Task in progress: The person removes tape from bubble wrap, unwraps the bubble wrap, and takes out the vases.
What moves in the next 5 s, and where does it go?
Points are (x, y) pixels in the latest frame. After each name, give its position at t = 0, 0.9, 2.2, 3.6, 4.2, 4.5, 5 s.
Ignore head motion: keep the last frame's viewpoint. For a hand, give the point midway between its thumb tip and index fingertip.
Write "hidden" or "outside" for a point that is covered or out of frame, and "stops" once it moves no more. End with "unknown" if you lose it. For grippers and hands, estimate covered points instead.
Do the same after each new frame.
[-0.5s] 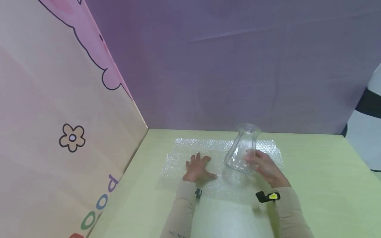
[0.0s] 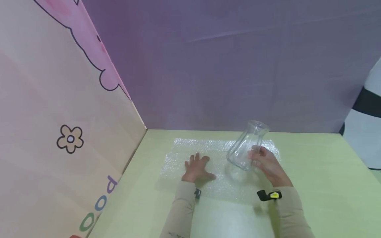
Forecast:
clear glass vase: (247, 147) (258, 145) (280, 142) (292, 141) (295, 142) (300, 142) (306, 144)
right hand: (250, 151) (262, 150) (280, 149) (289, 149) (291, 149) (295, 150) (300, 152)

